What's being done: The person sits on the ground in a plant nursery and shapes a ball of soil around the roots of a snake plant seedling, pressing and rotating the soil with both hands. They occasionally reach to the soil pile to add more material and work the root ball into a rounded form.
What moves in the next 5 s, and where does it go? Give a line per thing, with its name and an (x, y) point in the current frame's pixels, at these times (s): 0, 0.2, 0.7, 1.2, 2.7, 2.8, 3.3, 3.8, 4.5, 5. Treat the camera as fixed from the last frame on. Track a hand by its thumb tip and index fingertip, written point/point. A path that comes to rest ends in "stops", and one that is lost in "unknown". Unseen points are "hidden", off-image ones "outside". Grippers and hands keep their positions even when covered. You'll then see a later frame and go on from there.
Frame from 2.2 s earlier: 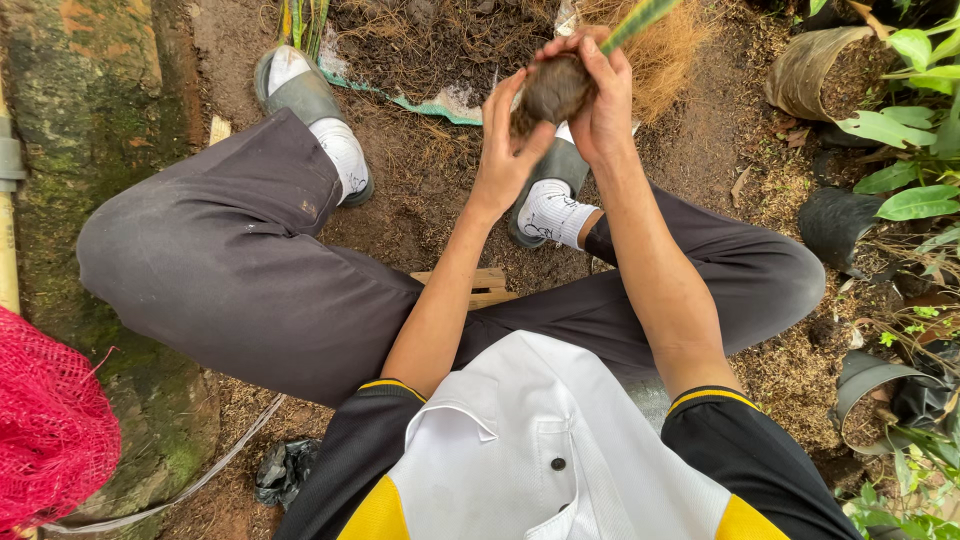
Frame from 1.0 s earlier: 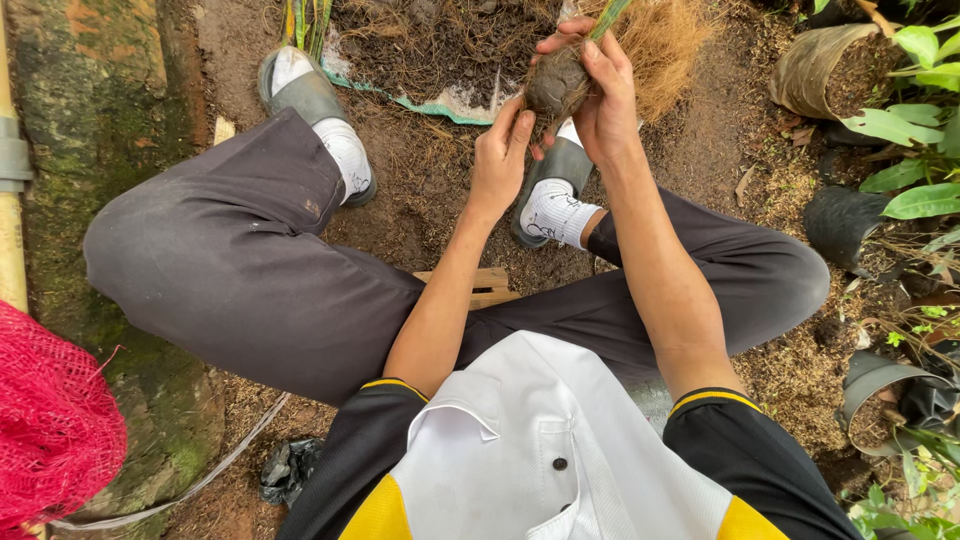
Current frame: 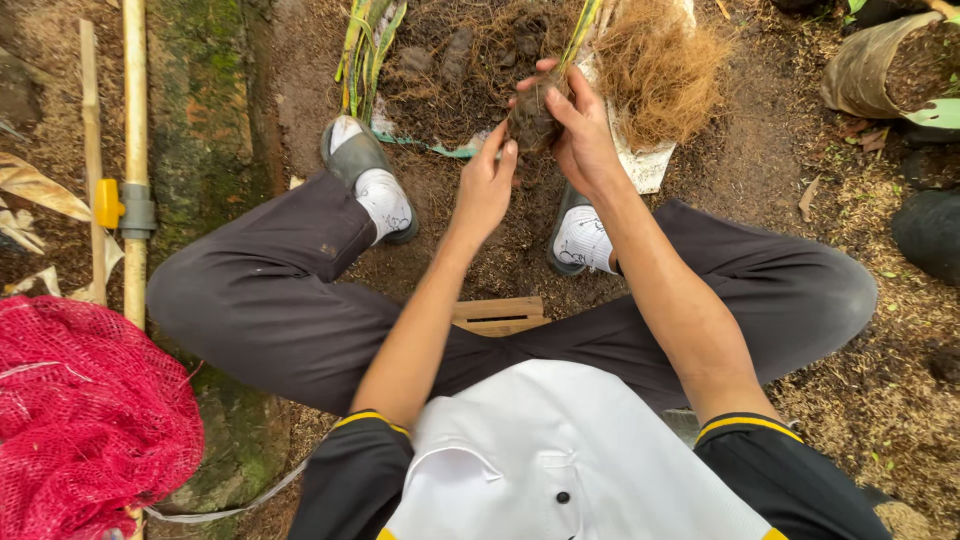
snake plant seedling with soil root ball: (535, 116) (543, 115) (500, 122) (493, 134) (550, 164) (551, 165) (520, 160) (542, 161) (514, 154) (445, 137)
left hand: (513, 145)/(508, 122) (495, 134)/(490, 107) (515, 133)/(492, 102) (498, 132)/(492, 110) (526, 137)/(533, 152) (538, 145)/(546, 156) (501, 138)/(516, 150) (525, 144)/(537, 156) (483, 128)/(520, 136) (405, 117)/(440, 104)
right hand: (547, 92)/(540, 64) (562, 82)/(552, 61) (530, 116)/(517, 90) (504, 141)/(500, 104) (574, 115)/(583, 91) (587, 123)/(602, 96) (600, 139)/(630, 104) (540, 163)/(578, 129) (576, 128)/(587, 101) (505, 166)/(512, 144)

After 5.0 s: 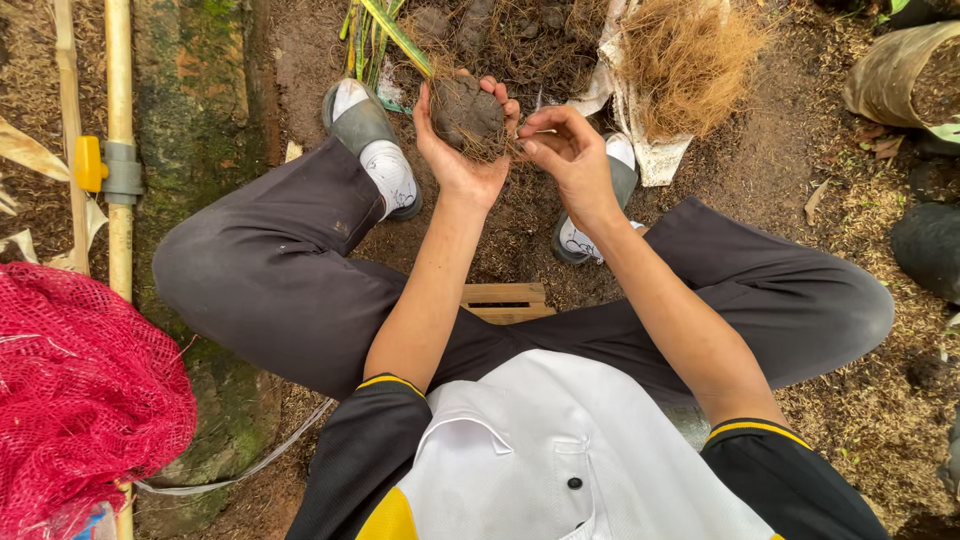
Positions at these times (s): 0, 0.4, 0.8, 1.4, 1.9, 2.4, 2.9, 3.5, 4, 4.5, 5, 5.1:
snake plant seedling with soil root ball: (466, 114) (478, 118) (480, 118) (551, 146) (532, 136) (542, 145) (539, 143) (536, 138) (553, 144) (535, 131) (551, 140) (552, 142)
left hand: (424, 88)/(464, 77) (428, 93)/(473, 83) (434, 93)/(479, 84) (521, 116)/(566, 124) (503, 107)/(507, 77) (518, 111)/(531, 106) (512, 104)/(530, 98) (514, 97)/(535, 106) (540, 112)/(555, 108) (520, 86)/(537, 86) (536, 98)/(550, 100) (536, 102)/(550, 102)
right hand: (527, 150)/(536, 127) (523, 158)/(536, 147) (518, 154)/(525, 146) (605, 93)/(588, 80) (605, 105)/(592, 91) (579, 110)/(567, 95) (557, 149)/(544, 114) (569, 143)/(563, 118) (564, 154)/(547, 112) (648, 72)/(622, 54) (630, 86)/(608, 69) (634, 89)/(610, 72)

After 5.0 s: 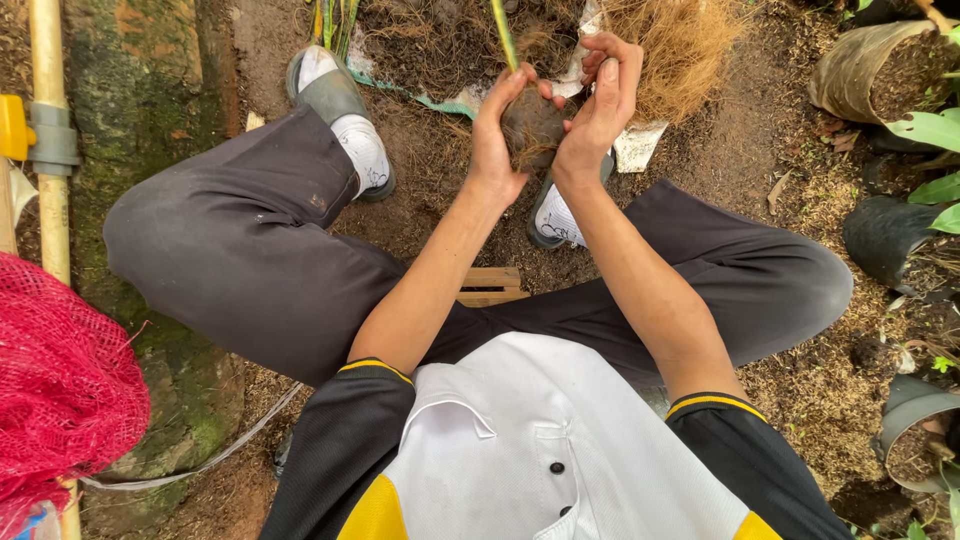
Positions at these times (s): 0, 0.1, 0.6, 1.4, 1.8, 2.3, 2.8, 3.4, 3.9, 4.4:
snake plant seedling with soil root ball: (531, 120) (532, 122) (533, 129) (495, 100) (500, 99) (461, 131) (467, 116) (458, 120) (461, 118) (466, 118)
left hand: (516, 74)/(531, 78) (516, 79)/(530, 80) (520, 86)/(532, 90) (471, 59)/(489, 54) (473, 58)/(490, 50) (442, 93)/(447, 80) (455, 107)/(452, 78) (446, 112)/(440, 83) (451, 109)/(445, 82) (460, 106)/(453, 82)
right hand: (613, 66)/(591, 48) (617, 70)/(593, 51) (607, 88)/(593, 59) (516, 152)/(512, 119) (536, 118)/(540, 98) (593, 45)/(593, 37) (470, 78)/(462, 60) (452, 102)/(440, 65) (466, 109)/(449, 78) (492, 102)/(477, 80)

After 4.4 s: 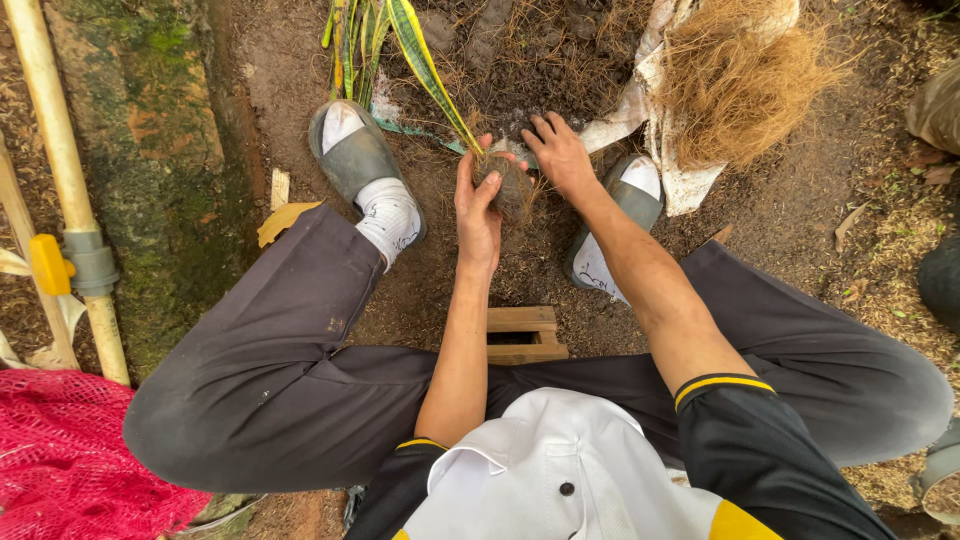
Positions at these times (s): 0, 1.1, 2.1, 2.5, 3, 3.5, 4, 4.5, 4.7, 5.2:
snake plant seedling with soil root ball: (504, 180) (523, 164) (595, 148) (582, 150) (613, 169) (627, 179) (646, 182) (631, 174) (629, 185) (641, 179)
left hand: (498, 173)/(489, 135) (533, 157)/(507, 107) (528, 173)/(543, 104) (587, 173)/(566, 108) (628, 197)/(609, 130) (607, 178)/(606, 141) (617, 188)/(610, 140) (585, 166)/(588, 144) (585, 159)/(585, 139) (594, 166)/(602, 150)
right hand: (531, 138)/(514, 113) (565, 184)/(547, 157) (569, 149)/(589, 101) (617, 135)/(602, 87) (632, 127)/(628, 124) (659, 125)/(636, 147) (695, 152)/(654, 170) (673, 165)/(636, 152) (667, 150)/(639, 165) (689, 148)/(655, 156)

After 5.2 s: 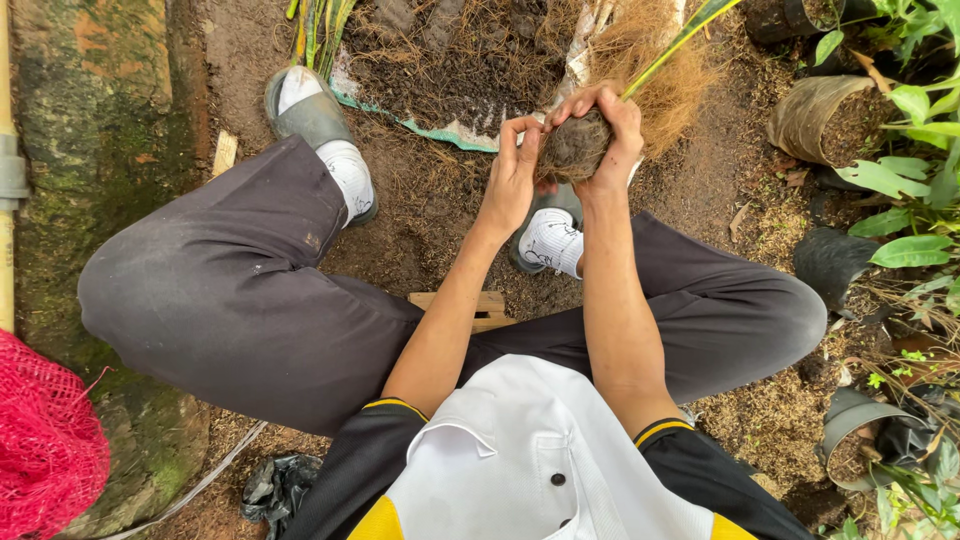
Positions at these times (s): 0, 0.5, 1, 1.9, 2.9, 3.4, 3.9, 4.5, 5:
left hand: (535, 137)/(540, 129) (553, 138)/(548, 109) (546, 137)/(537, 105) (555, 144)/(536, 103) (542, 136)/(535, 108) (529, 136)/(536, 121) (519, 139)/(535, 130) (545, 138)/(552, 95) (570, 156)/(542, 101)
right hand: (612, 96)/(586, 109) (638, 99)/(610, 118) (628, 101)/(598, 120) (621, 95)/(597, 111) (615, 92)/(595, 108) (603, 96)/(583, 109) (605, 96)/(583, 103) (614, 92)/(593, 93) (644, 80)/(617, 69)

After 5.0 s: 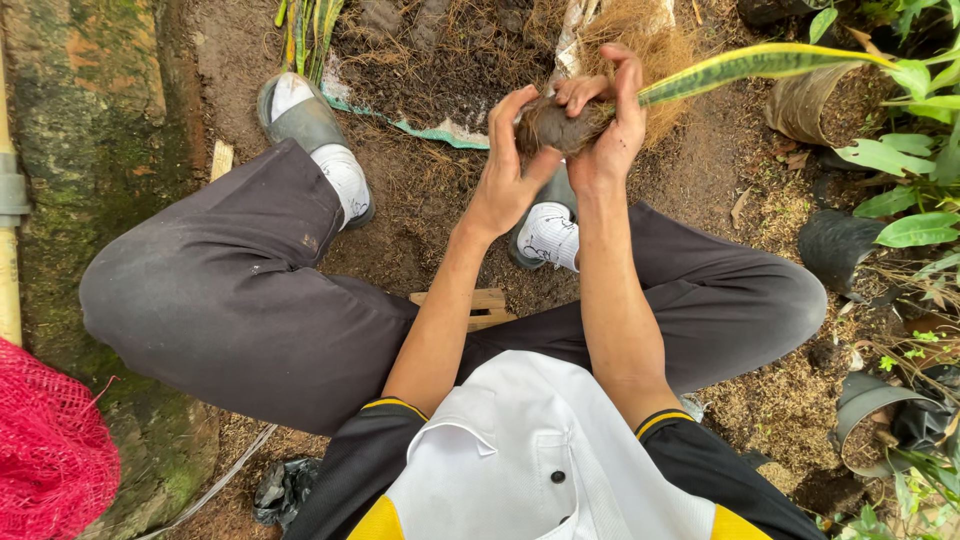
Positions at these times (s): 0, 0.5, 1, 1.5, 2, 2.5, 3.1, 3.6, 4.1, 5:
snake plant seedling with soil root ball: (564, 126) (559, 129) (570, 130) (567, 132) (556, 135) (555, 144) (482, 134) (443, 149) stops
left hand: (557, 148)/(526, 94) (564, 171)/(536, 102) (555, 166)/(534, 96) (564, 158)/(544, 107) (569, 165)/(541, 98) (556, 148)/(537, 105) (493, 125)/(483, 107) (426, 136)/(435, 125) stops
right hand: (630, 68)/(603, 59) (650, 68)/(604, 63) (646, 71)/(605, 63) (635, 68)/(599, 59) (631, 63)/(596, 52) (590, 79)/(570, 93) (548, 91)/(550, 56) (478, 84)/(464, 78) (433, 102)/(430, 79) (400, 56)/(425, 34)

